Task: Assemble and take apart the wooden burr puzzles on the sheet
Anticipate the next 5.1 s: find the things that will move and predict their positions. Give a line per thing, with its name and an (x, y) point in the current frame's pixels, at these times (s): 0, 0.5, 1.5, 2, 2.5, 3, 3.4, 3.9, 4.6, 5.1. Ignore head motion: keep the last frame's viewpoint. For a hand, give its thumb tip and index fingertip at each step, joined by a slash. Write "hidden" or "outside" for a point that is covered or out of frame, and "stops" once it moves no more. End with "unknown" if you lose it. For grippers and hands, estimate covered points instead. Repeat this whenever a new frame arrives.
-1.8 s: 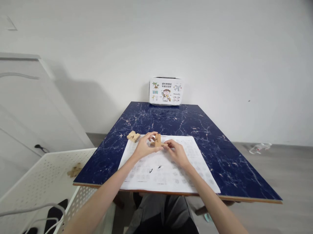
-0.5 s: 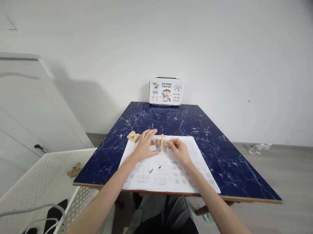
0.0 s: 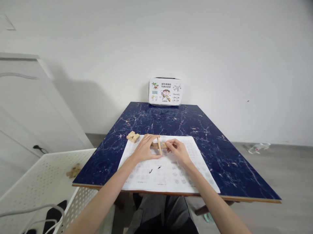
flat notched wooden puzzle slat: (160, 146) (164, 144) (165, 143) (167, 143) (163, 141) (159, 145) (157, 146) (155, 140) (152, 137) (152, 137)
flat slotted wooden puzzle slat: (159, 146) (159, 145) (158, 145) (153, 141) (151, 140) (152, 141) (153, 142) (151, 141) (147, 138) (147, 138)
left hand: (162, 156)/(162, 138) (160, 154)/(162, 136) (160, 154)/(161, 136) (158, 148)/(153, 132) (156, 144)/(152, 134) (157, 147)/(155, 135) (160, 152)/(157, 137) (157, 144)/(157, 137) (157, 150)/(161, 148) (157, 149)/(161, 149)
right hand: (167, 142)/(167, 144) (169, 140)/(169, 142) (172, 138)/(170, 142) (176, 138)/(176, 141) (168, 146)/(166, 140) (164, 150)/(159, 144) (165, 151)/(157, 145) (166, 148)/(161, 146) (166, 151)/(163, 151) (166, 151)/(163, 151)

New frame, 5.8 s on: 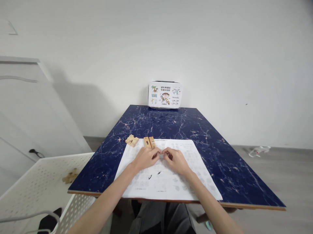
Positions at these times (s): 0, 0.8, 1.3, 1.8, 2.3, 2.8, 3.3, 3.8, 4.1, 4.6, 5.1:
chunky wooden cross burr puzzle: (132, 140) hidden hidden (150, 141) (162, 159) (160, 159) (159, 153) (158, 149) (160, 151) stops
left hand: (156, 154)/(160, 154) (141, 141)/(134, 133) (137, 140)/(133, 135) (153, 144)/(150, 134) (168, 168)/(169, 153) (161, 170)/(159, 154) (163, 165)/(162, 147) (162, 157)/(159, 143) (162, 158)/(160, 144) (163, 158)/(160, 144) (165, 160)/(162, 146)
right hand: (166, 155)/(163, 156) (167, 155)/(163, 156) (167, 155)/(163, 156) (169, 153)/(165, 153) (171, 151)/(168, 151) (167, 155)/(166, 152) (169, 157)/(170, 146) (170, 148)/(164, 146) (169, 147)/(162, 145) (165, 152)/(164, 151) (164, 153)/(164, 151)

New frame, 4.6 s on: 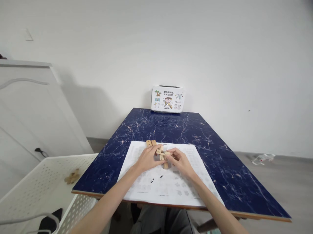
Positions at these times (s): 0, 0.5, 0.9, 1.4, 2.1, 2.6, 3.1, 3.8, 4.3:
chunky wooden cross burr puzzle: (162, 154) (163, 156) (165, 156) (162, 152) (164, 156) (165, 154) (160, 147) (162, 149) (163, 151)
notched wooden puzzle block: (166, 166) (166, 166) (166, 166) (166, 166) (166, 166) (166, 166) (167, 162) (171, 154) (170, 154)
left hand: (166, 162)/(164, 147) (168, 164)/(165, 149) (169, 167)/(167, 150) (166, 160)/(162, 146) (169, 166)/(165, 151) (163, 153)/(166, 148) (157, 147)/(159, 143) (158, 148)/(161, 143) (160, 151)/(163, 146)
right hand: (168, 155)/(167, 154) (167, 156)/(167, 154) (169, 154)/(169, 155) (171, 152)/(171, 151) (169, 156)/(167, 154) (170, 154)/(168, 152) (166, 162)/(168, 158) (170, 156)/(169, 152) (171, 153)/(174, 153)

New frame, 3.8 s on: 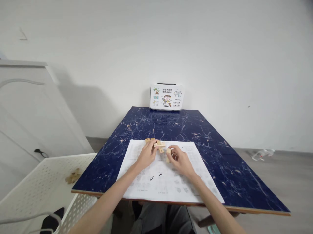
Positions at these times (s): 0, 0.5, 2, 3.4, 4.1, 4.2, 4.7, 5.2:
chunky wooden cross burr puzzle: (160, 147) (161, 149) (164, 151) (164, 153) (165, 153) (165, 153) (185, 140) (199, 146)
left hand: (157, 146)/(159, 141) (159, 149)/(161, 144) (166, 159)/(165, 145) (166, 160)/(165, 145) (164, 161)/(167, 145) (164, 161)/(167, 146) (167, 157)/(166, 145) (161, 147)/(161, 145)
right hand: (169, 154)/(168, 150) (170, 151)/(173, 150) (169, 151)/(173, 153) (171, 150)/(169, 149) (171, 149)/(172, 158) (170, 149)/(172, 158) (188, 140)/(187, 147) (193, 140)/(192, 148)

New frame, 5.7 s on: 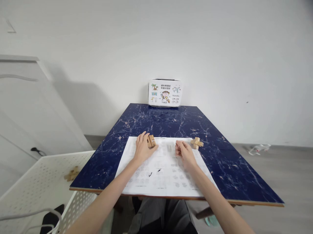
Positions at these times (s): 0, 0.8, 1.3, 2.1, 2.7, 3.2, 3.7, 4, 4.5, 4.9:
flat notched wooden puzzle slat: (153, 140) (154, 143) (160, 150) (163, 152) (162, 149) (162, 150) (163, 148) (163, 148) (164, 141) (163, 143)
flat slotted wooden puzzle slat: (149, 142) (152, 143) (156, 149) (155, 141) (152, 137) (155, 138) (156, 139) stops
left hand: (156, 145)/(151, 135) (160, 149)/(154, 136) (165, 159)/(162, 142) (154, 143)/(152, 147) (150, 139)/(151, 141) (152, 140)/(154, 142) (153, 141)/(155, 142) (154, 141)/(156, 142) (154, 140)/(156, 140) (156, 143)/(158, 138)
right hand: (176, 141)/(178, 147) (169, 145)/(171, 151) (165, 152)/(165, 152) (162, 157)/(162, 153) (163, 155)/(161, 151) (163, 156)/(162, 150) (168, 153)/(167, 149) (168, 152)/(168, 152) (171, 145)/(171, 151) (169, 146)/(170, 153)

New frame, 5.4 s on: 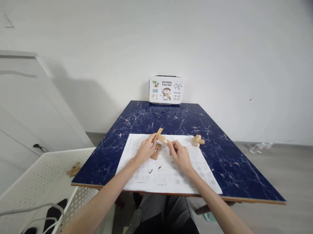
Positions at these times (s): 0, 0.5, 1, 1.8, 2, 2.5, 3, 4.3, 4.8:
flat slotted wooden puzzle slat: (158, 135) (159, 135) (163, 139) (163, 139) (162, 140) (160, 139) (159, 140) stops
left hand: (156, 141)/(158, 135) (158, 142)/(159, 134) (161, 144)/(164, 135) (162, 144)/(159, 129) (163, 144)/(160, 132) (161, 139)/(162, 137) (159, 136)/(163, 136) (157, 135)/(163, 139) (158, 137)/(163, 142)

